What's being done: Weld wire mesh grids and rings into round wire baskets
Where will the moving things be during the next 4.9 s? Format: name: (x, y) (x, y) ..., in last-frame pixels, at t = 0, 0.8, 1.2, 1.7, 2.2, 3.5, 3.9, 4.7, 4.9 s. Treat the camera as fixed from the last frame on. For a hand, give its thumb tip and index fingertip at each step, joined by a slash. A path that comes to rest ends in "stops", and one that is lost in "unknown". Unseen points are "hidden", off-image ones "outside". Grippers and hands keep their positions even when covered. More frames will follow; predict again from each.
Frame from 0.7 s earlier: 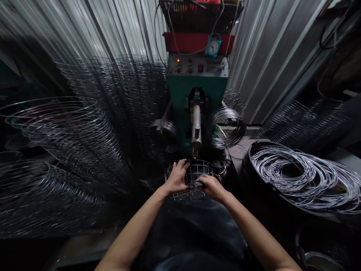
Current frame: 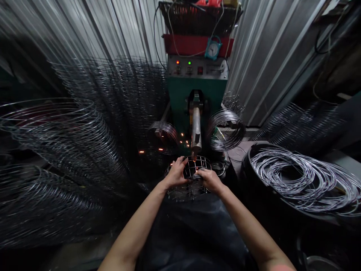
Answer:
round wire mesh basket: (190, 178) (187, 165) (188, 165) (186, 165) (186, 165) (190, 181) (195, 183) (194, 180) (194, 177)
left hand: (191, 181)/(189, 159) (189, 167)/(186, 148) (189, 168)/(185, 147) (170, 196)/(165, 190) (174, 200)/(170, 192) (178, 194)/(175, 171) (187, 194)/(191, 172) (188, 190)/(189, 166) (187, 183)/(188, 162)
right hand: (198, 179)/(193, 178) (202, 159)/(202, 162) (216, 170)/(217, 171) (229, 202)/(232, 205) (241, 190)/(243, 193) (229, 207)/(229, 206) (207, 195)/(202, 197) (199, 188)/(194, 186) (198, 181)/(194, 180)

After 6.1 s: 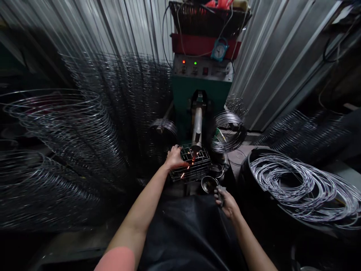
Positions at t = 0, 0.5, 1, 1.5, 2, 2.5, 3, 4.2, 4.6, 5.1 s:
round wire mesh basket: (189, 163) (175, 147) (187, 162) (189, 181) (191, 178) (190, 175) (190, 167) (185, 161) (187, 180) (189, 182)
left hand: (187, 164)/(183, 147) (179, 171)/(168, 147) (177, 174)/(166, 156) (184, 191)/(183, 168) (186, 185)/(185, 163) (188, 180)/(186, 159) (189, 171)/(186, 154) (179, 172)/(167, 157) (182, 190)/(181, 168) (184, 188)/(186, 166)

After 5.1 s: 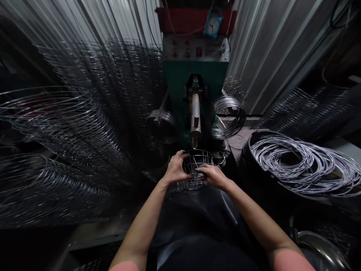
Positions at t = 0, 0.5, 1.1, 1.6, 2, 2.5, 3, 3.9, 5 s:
round wire mesh basket: (193, 169) (193, 167) (194, 163) (193, 158) (190, 153) (189, 151) (189, 152) (194, 174) (193, 169)
left hand: (189, 176)/(189, 155) (190, 173)/(188, 153) (190, 166)/(187, 148) (190, 161)/(186, 143) (189, 154)/(182, 139) (183, 167)/(170, 145) (182, 162)/(170, 150) (187, 180)/(185, 160) (192, 177)/(192, 156)
right hand: (202, 177)/(194, 170) (201, 173)/(194, 170) (199, 164)/(193, 161) (211, 166)/(212, 165) (218, 176)/(220, 175) (229, 176)/(230, 176) (230, 179)/(229, 176) (228, 193)/(227, 191) (201, 179)/(194, 173)

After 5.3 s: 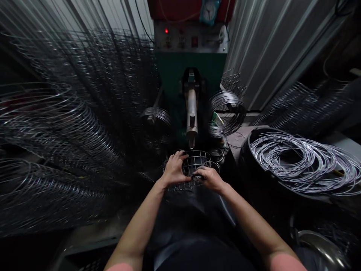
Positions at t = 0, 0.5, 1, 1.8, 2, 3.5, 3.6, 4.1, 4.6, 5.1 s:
round wire mesh basket: (191, 170) (187, 168) (190, 168) (189, 163) (188, 163) hidden (182, 153) (188, 172) (190, 170) (191, 168)
left hand: (189, 177)/(188, 156) (191, 175)/(188, 153) (190, 175)/(189, 153) (189, 168)/(188, 147) (189, 166)/(188, 146) unknown
right hand: (198, 178)/(192, 175) (198, 174)/(194, 168) (199, 176)/(192, 172) (195, 168)/(189, 166) (194, 167)/(190, 164) (224, 186)/(223, 183) (222, 192)/(220, 190) (195, 181)/(195, 182) (201, 179)/(193, 174) (199, 176)/(192, 173)

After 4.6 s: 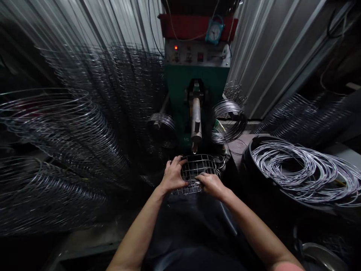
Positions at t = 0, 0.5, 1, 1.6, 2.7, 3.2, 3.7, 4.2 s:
round wire mesh basket: (192, 175) (194, 172) (193, 172) (194, 167) (192, 157) (183, 149) (189, 168) (194, 174)
left hand: (186, 182)/(187, 161) (187, 179)/(188, 158) (187, 179)/(188, 158) (188, 172)/(188, 153) (188, 158)/(182, 142) (180, 166)/(166, 147) (182, 182)/(172, 160) (188, 182)/(184, 160)
right hand: (202, 184)/(194, 179) (201, 181)/(194, 177) (199, 180)/(194, 177) (199, 172)/(195, 169) (225, 183)/(225, 184) unknown

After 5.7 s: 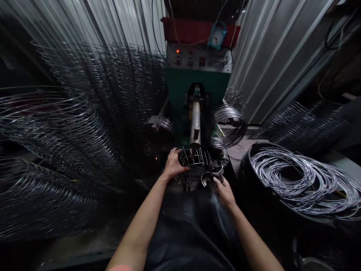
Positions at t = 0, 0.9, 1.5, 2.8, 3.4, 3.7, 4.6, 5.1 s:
round wire mesh basket: (192, 166) (186, 156) (188, 181) (188, 172) (189, 167) (188, 164) (192, 177) hidden
left hand: (187, 168)/(182, 151) (179, 169)/(167, 155) (183, 190)/(184, 166) (187, 173)/(186, 155) (188, 166)/(184, 149) (187, 161)/(182, 147) (190, 179)/(187, 157) unknown
right hand: (213, 179)/(211, 175) (220, 200)/(220, 197) (192, 184)/(189, 185) (197, 174)/(189, 170) (205, 192)/(203, 191) (208, 199)/(207, 201) (214, 201)/(212, 202) unknown

